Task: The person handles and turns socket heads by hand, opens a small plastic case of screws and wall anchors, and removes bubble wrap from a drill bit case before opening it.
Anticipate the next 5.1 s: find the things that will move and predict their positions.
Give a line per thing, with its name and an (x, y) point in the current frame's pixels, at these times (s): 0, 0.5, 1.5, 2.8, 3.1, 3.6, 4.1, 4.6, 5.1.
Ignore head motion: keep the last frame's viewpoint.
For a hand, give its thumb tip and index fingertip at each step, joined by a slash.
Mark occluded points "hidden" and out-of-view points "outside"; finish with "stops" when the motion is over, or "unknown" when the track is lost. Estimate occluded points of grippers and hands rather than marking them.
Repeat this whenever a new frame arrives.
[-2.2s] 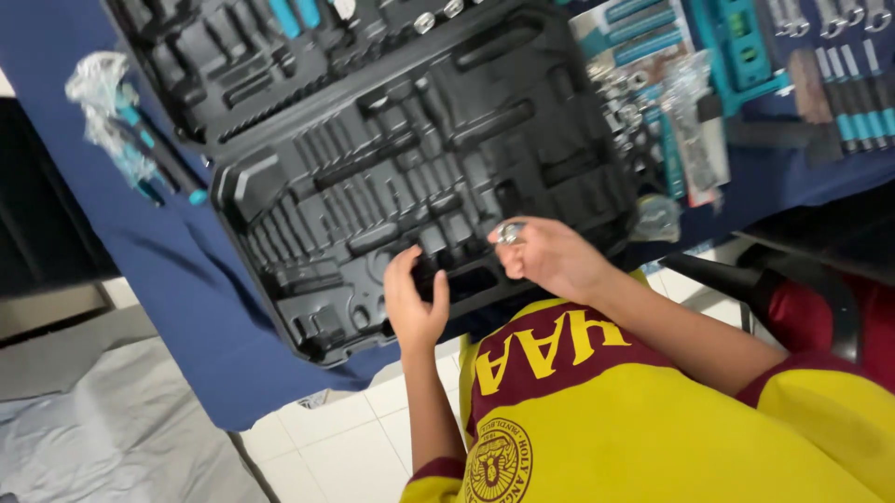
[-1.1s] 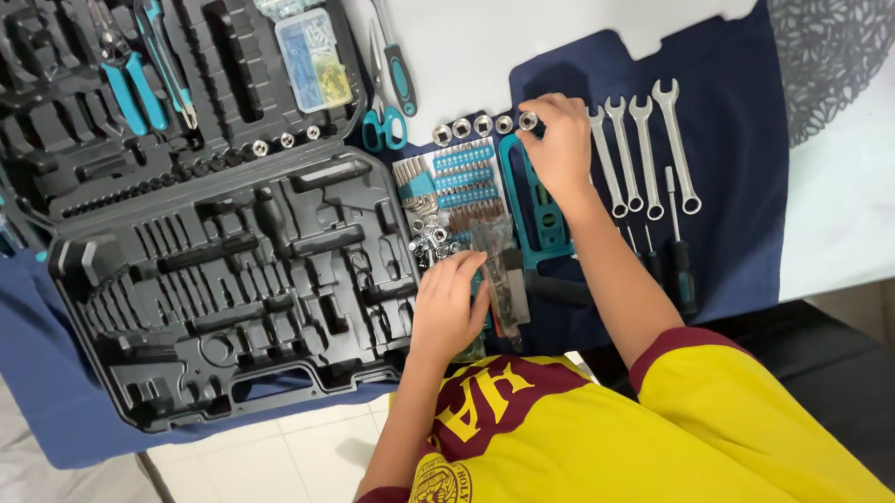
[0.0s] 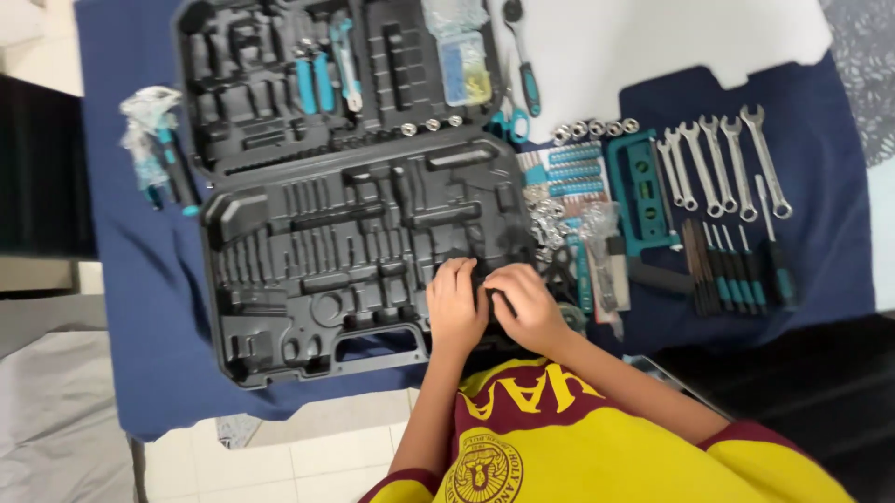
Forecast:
chrome socket head: (408, 130) (408, 130) (408, 130) (408, 132) (438, 156) (446, 205) (444, 257) (460, 255) (464, 265)
left hand: (483, 288)/(475, 262) (479, 301)/(469, 274) (422, 305)/(423, 284) (382, 147)/(379, 139) (381, 149)/(379, 141) (401, 226)/(386, 207) (438, 263)/(436, 243) (445, 258)/(455, 245) (454, 262)/(456, 261)
right hand: (499, 294)/(493, 283) (479, 305)/(474, 291) (458, 319)/(450, 286) (400, 132)/(416, 130) (442, 157)/(443, 162) (447, 214)/(450, 199) (446, 267)/(452, 254) (456, 265)/(466, 254) (456, 272)/(467, 258)

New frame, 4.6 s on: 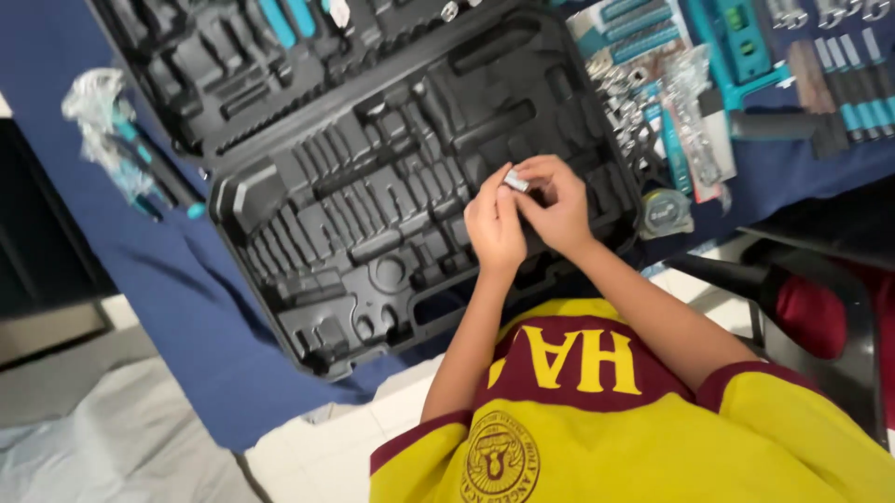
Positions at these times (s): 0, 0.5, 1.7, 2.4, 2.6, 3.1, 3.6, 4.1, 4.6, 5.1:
chrome socket head: (516, 180) (524, 190) (526, 207) (529, 205) (531, 212) (525, 217) (518, 209) (528, 200) stops
left hand: (502, 188)/(508, 170) (511, 191)/(512, 188) (516, 203)/(509, 203) (536, 218)/(521, 217) (544, 226)/(525, 226) (543, 223)/(526, 207) (532, 216)/(515, 203) (535, 213)/(520, 197) (540, 215)/(523, 218) (540, 216)/(524, 218)
right hand: (512, 192)/(523, 177) (514, 200)/(524, 181) (518, 216)/(520, 202) (538, 199)/(525, 194) (539, 202)/(524, 204) (536, 206)/(527, 202) (527, 222)/(527, 196) (534, 205)/(529, 183) (538, 195)/(528, 194) (541, 193)/(527, 192)

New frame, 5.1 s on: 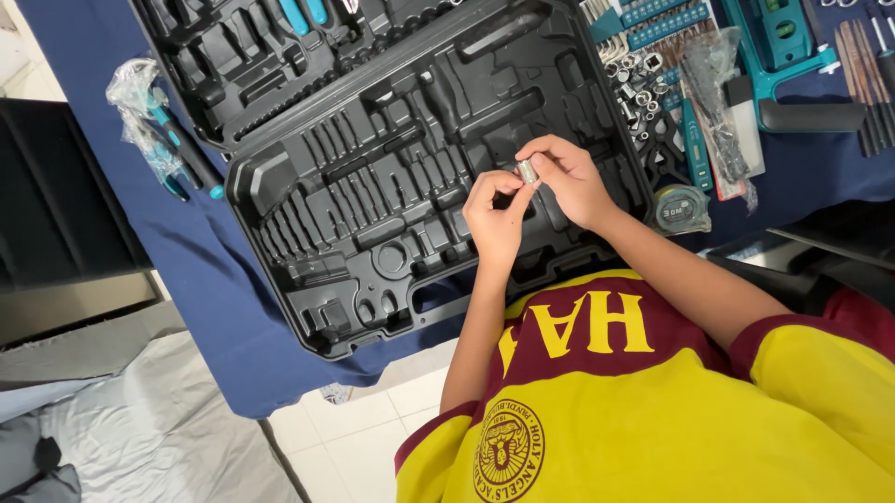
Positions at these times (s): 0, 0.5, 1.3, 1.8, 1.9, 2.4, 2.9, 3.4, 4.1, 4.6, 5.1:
chrome socket head: (527, 172) (527, 164) (530, 166) (683, 115) (760, 38) outside outside stops
chrome socket head: (451, 6) (451, 6) (451, 6) (451, 6) (451, 6) (451, 6) (451, 6) (451, 6) (451, 6) (437, 19) (420, 35)
left hand: (534, 182)/(517, 185) (531, 180)/(518, 180) (536, 180)/(526, 179) (529, 176)/(527, 171) (522, 175)/(519, 171) (491, 183)/(484, 173) (503, 179)/(497, 175) (502, 154)/(503, 156) (491, 196)/(492, 200) (495, 193)/(493, 197) (501, 197)/(500, 198)
right hand: (536, 159)/(522, 159) (532, 167)/(524, 155) (533, 177)/(532, 157) (686, 139)/(708, 104) (765, 49)/(801, 11) outside outside outside (477, 106)/(465, 91) (422, 25)/(449, 8) (424, 31)/(431, 47)

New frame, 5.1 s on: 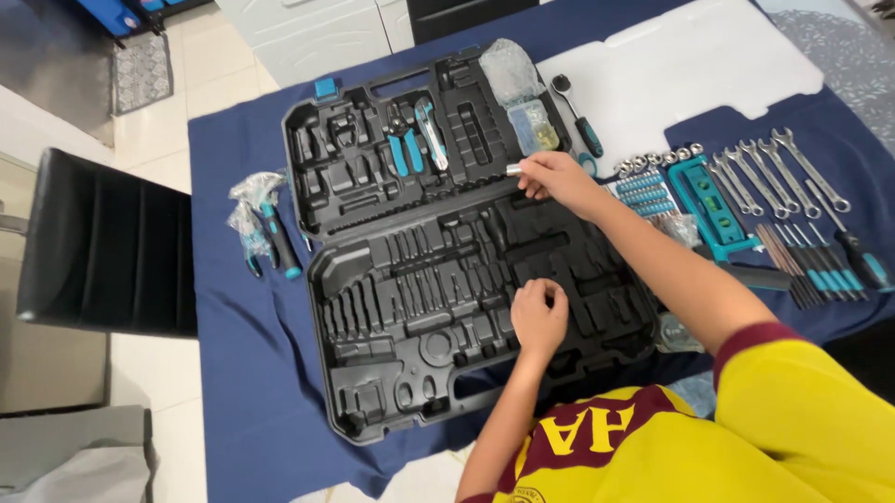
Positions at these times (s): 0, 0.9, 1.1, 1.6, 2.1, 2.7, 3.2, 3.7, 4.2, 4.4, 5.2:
chrome socket head: (515, 169) (514, 287) (516, 291) (523, 296) (521, 297) (522, 298) (521, 299) (520, 300) (531, 309) (535, 313) (552, 329)
left hand: (558, 288)/(555, 290) (515, 294)/(509, 280) (515, 297)/(511, 283) (537, 308)/(520, 288) (531, 303)/(519, 289) (531, 304)/(519, 289) (531, 306)/(516, 290) (531, 306)/(516, 291) (521, 299)/(517, 295) (496, 304)/(495, 302) (476, 340)/(474, 338)
right hand: (525, 163)/(523, 176) (527, 286)/(516, 289) (533, 287)/(521, 295) (540, 297)/(526, 296) (538, 299)/(525, 295) (537, 305)/(525, 295) (538, 313)/(522, 300) (538, 315)/(522, 297) (532, 332)/(523, 319) (528, 345)/(517, 339) (564, 332)/(550, 323)

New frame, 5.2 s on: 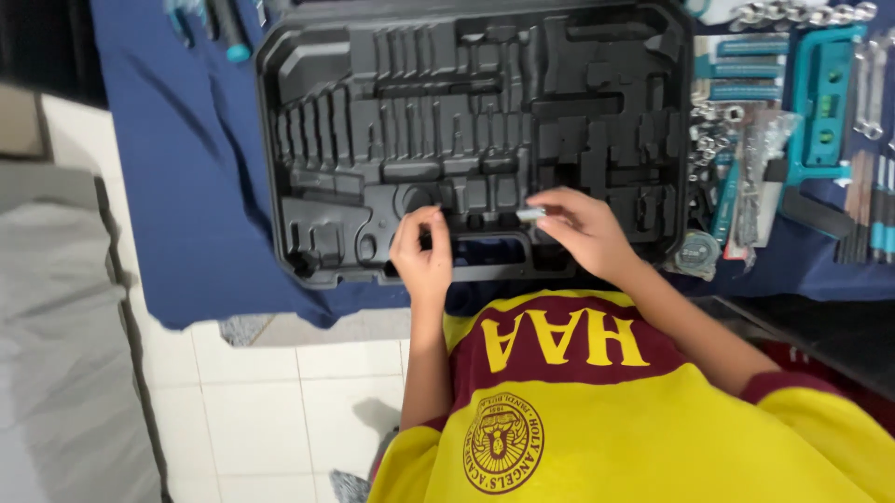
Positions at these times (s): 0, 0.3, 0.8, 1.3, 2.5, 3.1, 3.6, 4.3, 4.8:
chrome socket head: (531, 214) (634, 242) (763, 155) outside outside stops
left hand: (436, 214)/(435, 211) (452, 213)/(450, 213) (675, 138)/(678, 131) outside (857, 0)/outside (646, 10)/outside outside outside outside
right hand: (544, 226)/(532, 210) (654, 233)/(621, 214) (833, 152)/(782, 121) outside outside (735, 86)/(731, 74) outside outside outside

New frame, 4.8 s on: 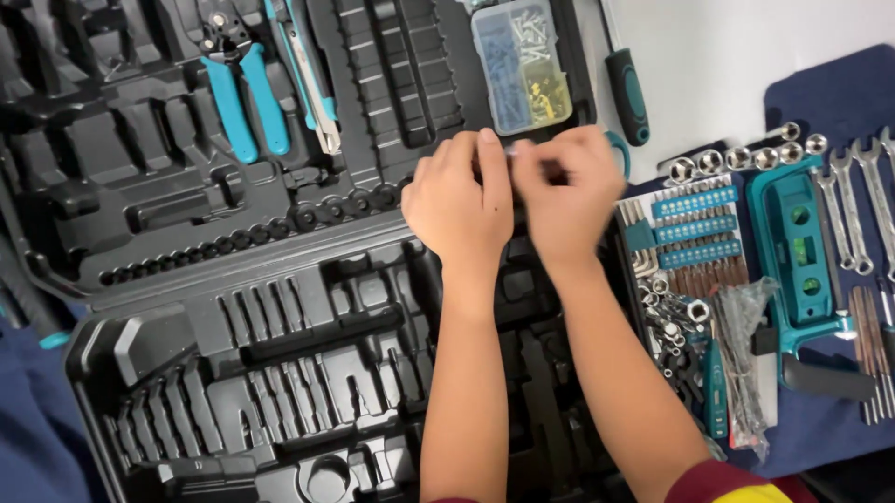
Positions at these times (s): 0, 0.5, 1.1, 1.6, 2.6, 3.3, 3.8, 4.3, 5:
chrome socket head: (513, 151) (529, 132) (514, 131) (519, 134) (525, 132) (532, 139) (528, 140) (526, 140) (577, 119)
left hand: (484, 132)/(486, 156) (508, 141)/(515, 115) (506, 133)/(508, 116) (499, 133)/(507, 118) (501, 132)/(499, 118) (513, 134)/(503, 137) (509, 141)/(507, 139) (518, 150)/(512, 140) (540, 149)/(535, 119)
right hand: (524, 144)/(537, 159) (548, 141)/(530, 117) (541, 143)/(530, 127) (536, 147)/(529, 123) (543, 142)/(526, 124) (549, 142)/(523, 137) (550, 140)/(520, 128) (548, 157)/(522, 111) (562, 127)/(586, 105)

